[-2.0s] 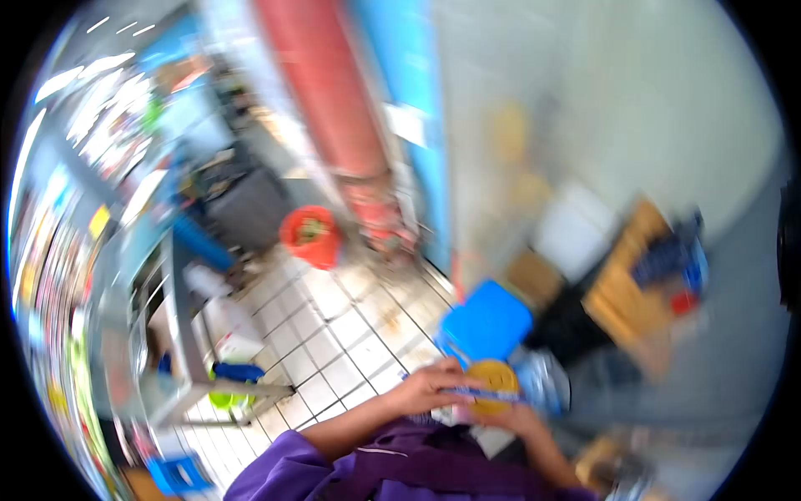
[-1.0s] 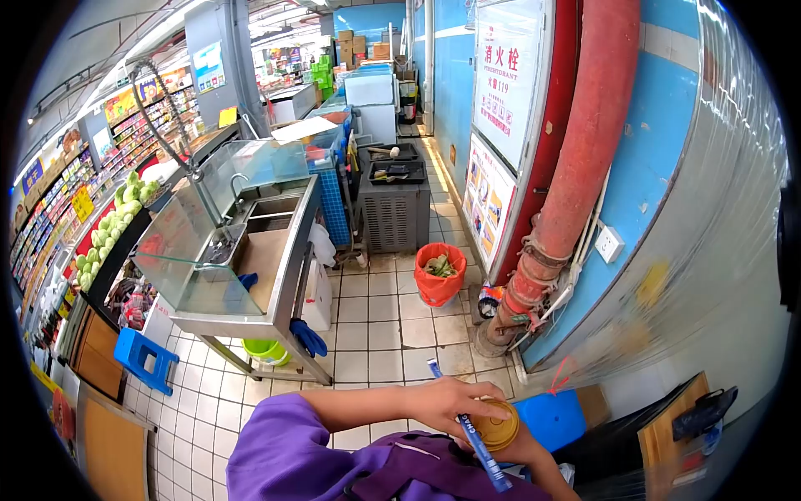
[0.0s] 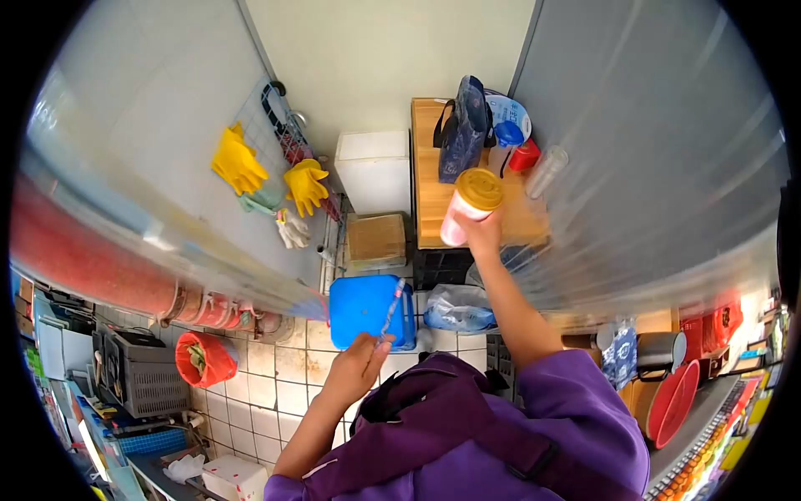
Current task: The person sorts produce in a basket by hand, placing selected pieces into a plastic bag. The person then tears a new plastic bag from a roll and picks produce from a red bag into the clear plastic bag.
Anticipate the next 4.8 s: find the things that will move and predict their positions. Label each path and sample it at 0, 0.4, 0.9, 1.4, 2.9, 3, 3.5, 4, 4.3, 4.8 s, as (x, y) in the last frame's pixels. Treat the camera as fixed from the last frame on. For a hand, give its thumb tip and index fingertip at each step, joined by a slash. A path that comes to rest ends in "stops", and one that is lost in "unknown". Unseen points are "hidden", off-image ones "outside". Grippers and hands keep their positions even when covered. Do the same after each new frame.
pink cup with yellow lid: (472, 205) (510, 148) (511, 156) (511, 156) hidden hidden hidden hidden hidden hidden
straw in blue wrapper: (390, 313) (388, 219) (482, 91) hidden hidden hidden hidden hidden hidden hidden
left hand: (385, 346)/(382, 344) (415, 218)/(418, 215) (499, 101)/(503, 97) (481, 99)/(473, 76) outside outside unknown
right hand: (453, 213)/(482, 193) (494, 165)/(528, 158) (497, 187)/(527, 179) (455, 246)/(466, 228) outside outside outside unknown

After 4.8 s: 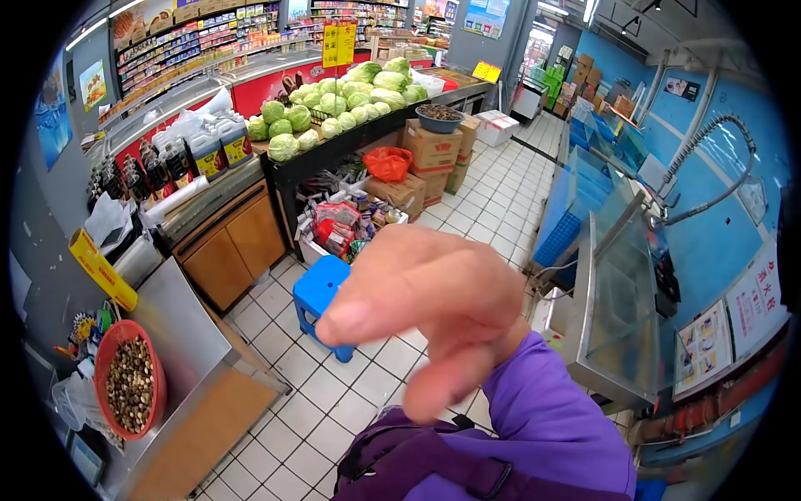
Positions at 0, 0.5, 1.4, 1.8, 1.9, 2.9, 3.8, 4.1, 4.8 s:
handful of pale lotus seeds: hidden hidden hidden hidden hidden (109, 401) hidden hidden (123, 386)
left hand: (289, 398)/(284, 379) (260, 375)/(257, 364) (76, 426)/(58, 397) unknown
right hand: (381, 396)/(331, 312) (225, 289)/(202, 261) (57, 358)/(43, 344) unknown

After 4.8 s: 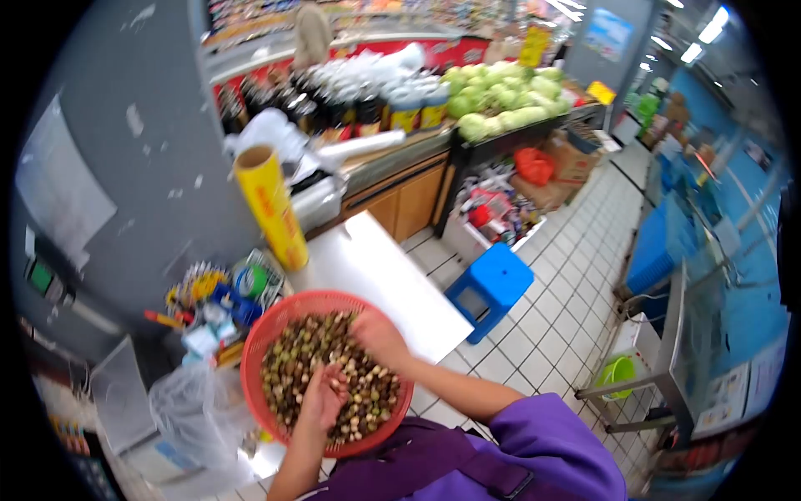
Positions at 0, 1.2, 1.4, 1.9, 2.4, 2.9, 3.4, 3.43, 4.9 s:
handful of pale lotus seeds: (335, 385) (307, 406) (312, 411) (306, 413) (304, 397) (317, 407) (317, 413) stops
left hand: (319, 364)/(335, 366) (301, 391)/(308, 379) (294, 394)/(311, 386) (288, 397)/(305, 389) (308, 400)/(303, 384) (302, 392)/(312, 382) (306, 399)/(315, 394) (306, 400)/(314, 392) (299, 398)/(311, 400)
right hand: (359, 336)/(354, 335) (348, 339)/(341, 325) (349, 338)/(339, 332) (341, 341)/(334, 333) (333, 353)/(334, 349) (326, 396)/(318, 382) (345, 349)/(343, 339) (345, 348)/(343, 339) (329, 381)/(326, 371)

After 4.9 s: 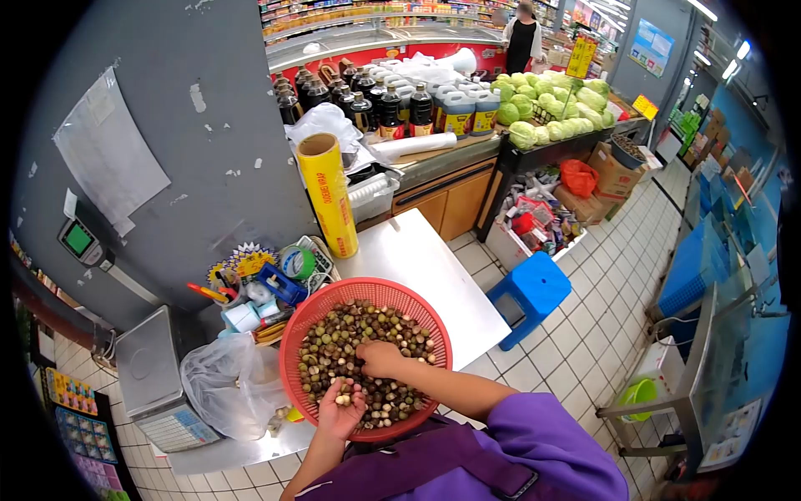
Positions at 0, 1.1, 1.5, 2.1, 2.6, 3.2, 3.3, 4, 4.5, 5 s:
handful of pale lotus seeds: (344, 396) (349, 404) (350, 405) (354, 398) (355, 403) (351, 401) (352, 398) (355, 399) (359, 391) (355, 390)
left hand: (335, 379)/(347, 383) (336, 383)/(351, 385) (335, 383)/(350, 381) (345, 375)/(356, 379) (342, 384)/(357, 383) (328, 377)/(353, 379) (327, 376)/(355, 373) (341, 379)/(357, 382) (343, 374)/(361, 366) (340, 373)/(357, 364)
right hand: (366, 367)/(364, 357) (368, 365)/(363, 361) (339, 387)/(335, 381) (381, 339)/(375, 320) (379, 358)/(369, 347) (390, 313)/(380, 314) (388, 316)/(378, 316) (362, 312)/(359, 301) (382, 344)/(372, 334) (376, 334)/(375, 331)

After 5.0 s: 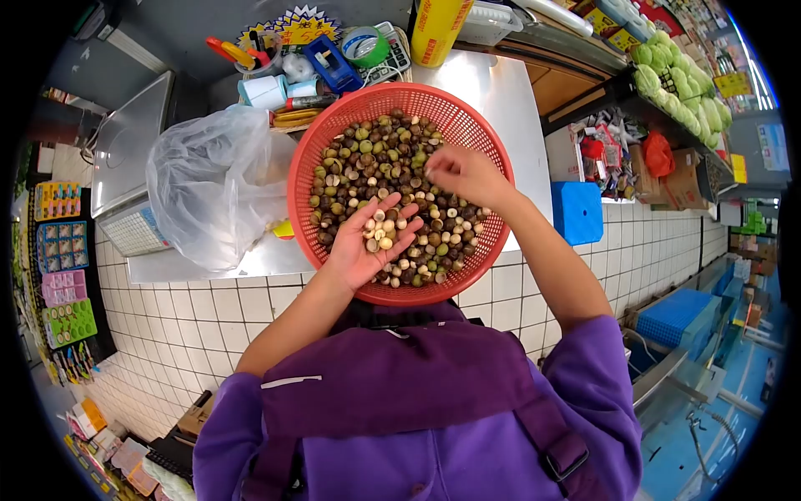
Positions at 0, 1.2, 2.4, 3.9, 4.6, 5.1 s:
handful of pale lotus seeds: (382, 229) (201, 172) (242, 170) stops
left hand: (373, 200)/(398, 198) (213, 175)/(218, 164) (412, 227)/(412, 205) (389, 220)/(395, 228) (350, 201)/(355, 191) (380, 183)/(373, 183)
right hand: (440, 171)/(439, 166) (260, 191)/(239, 160) (451, 190)/(443, 176) (416, 191)/(406, 177) (407, 186)/(405, 178) (428, 212)/(421, 209)

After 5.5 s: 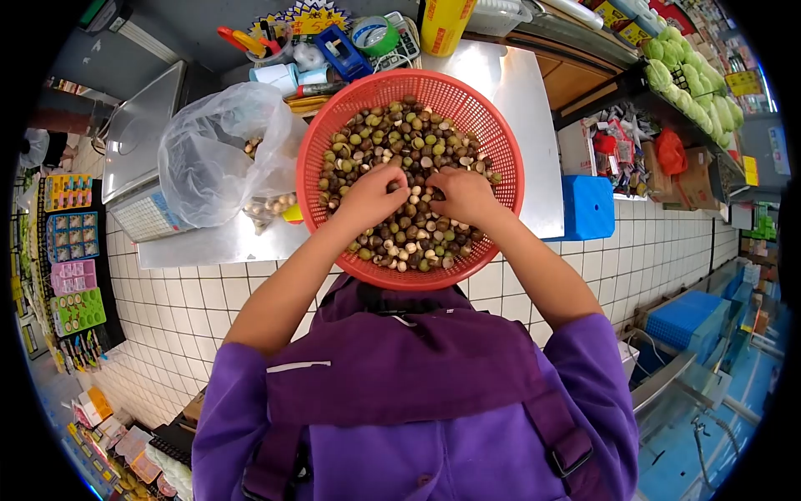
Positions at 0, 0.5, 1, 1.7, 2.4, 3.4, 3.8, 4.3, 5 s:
handful of pale lotus seeds: hidden hidden (368, 213) (375, 232) (354, 230) (275, 171) (247, 150) stops
left hand: (405, 190)/(402, 188) (420, 194)/(414, 194) (360, 195)/(379, 198) (365, 208)/(383, 212) (339, 211)/(360, 210) (245, 142)/(238, 130) (352, 188)/(356, 178) (380, 179)/(383, 169) (390, 184)/(383, 171)
right hand: (437, 207)/(435, 186) (449, 198)/(447, 185) (430, 195)/(438, 189) (428, 205)/(434, 191) (377, 183)/(377, 175) (444, 164)/(436, 154) (386, 171)/(376, 163) (437, 153)/(433, 154) (458, 159)/(452, 154)

